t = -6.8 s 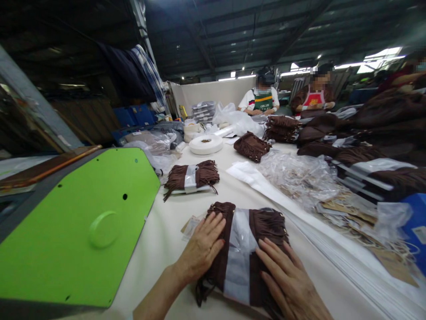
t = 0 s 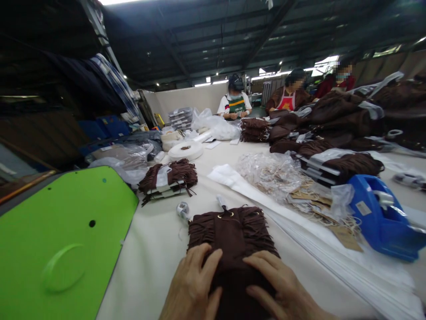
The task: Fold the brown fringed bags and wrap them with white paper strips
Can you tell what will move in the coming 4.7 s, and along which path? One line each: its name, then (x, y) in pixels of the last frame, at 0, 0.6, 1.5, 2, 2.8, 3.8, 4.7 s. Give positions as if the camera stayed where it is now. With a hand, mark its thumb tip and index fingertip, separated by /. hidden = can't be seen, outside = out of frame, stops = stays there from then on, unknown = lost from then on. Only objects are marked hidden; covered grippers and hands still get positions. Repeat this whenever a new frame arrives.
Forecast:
brown fringed bag with gold eyelets: (230, 256) (229, 262) (224, 239) (227, 235) (225, 233) (220, 228) (220, 228)
left hand: (206, 281)/(215, 250) (208, 288)/(220, 267) (209, 234)/(208, 229) (200, 223)/(199, 217) (206, 258)/(200, 234) (204, 243)/(195, 234) (201, 246)/(200, 236)
right hand: (253, 283)/(245, 263) (256, 290)/(247, 267) (277, 256)/(271, 252) (256, 253)/(259, 249) (256, 239)/(255, 233) (246, 231)/(250, 231) (247, 237)/(238, 225)

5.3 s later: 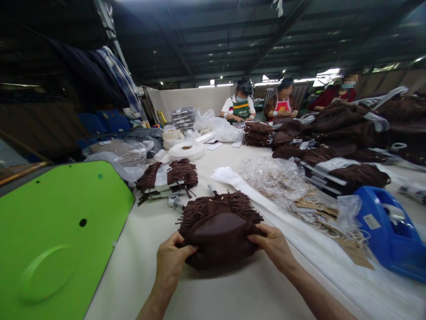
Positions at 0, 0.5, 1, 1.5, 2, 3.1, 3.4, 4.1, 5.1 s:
brown fringed bag with gold eyelets: (220, 230) (219, 236) (218, 235) (217, 233) (219, 231) (218, 225) (219, 228) (215, 225) (216, 215)
left hand: (194, 247)/(180, 253) (194, 252)/(185, 254) (200, 254)/(193, 249) (198, 250)/(186, 249) (197, 250)/(187, 246) (192, 244)/(198, 247) (186, 247)/(195, 247) (221, 258)/(213, 249) unknown
right hand: (248, 240)/(248, 237) (248, 241)/(251, 245) (230, 256)/(222, 214) (226, 244)/(224, 228) (217, 233)/(215, 229) (233, 241)/(230, 246) (239, 262)/(228, 249) (234, 245)/(234, 243) unknown

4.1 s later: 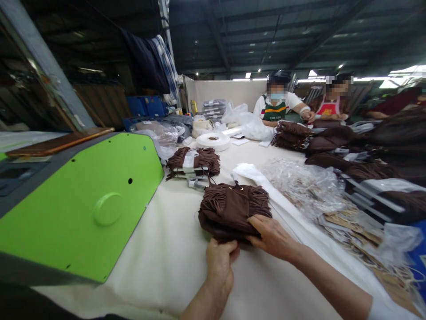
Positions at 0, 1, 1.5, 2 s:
brown fringed bag with gold eyelets: (234, 212) (237, 203) (239, 199) (235, 216)

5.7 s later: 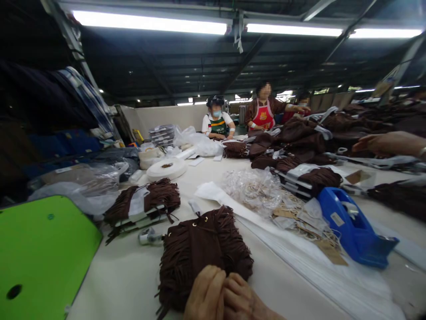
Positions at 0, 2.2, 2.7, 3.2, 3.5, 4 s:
brown fringed bag with gold eyelets: (203, 256) (206, 242) (201, 258) (206, 259) stops
right hand: (219, 306)/(218, 311) (239, 273)/(239, 259) (236, 264)/(240, 257) (251, 262)/(248, 259) (254, 259)/(248, 257) (229, 307)/(213, 294)

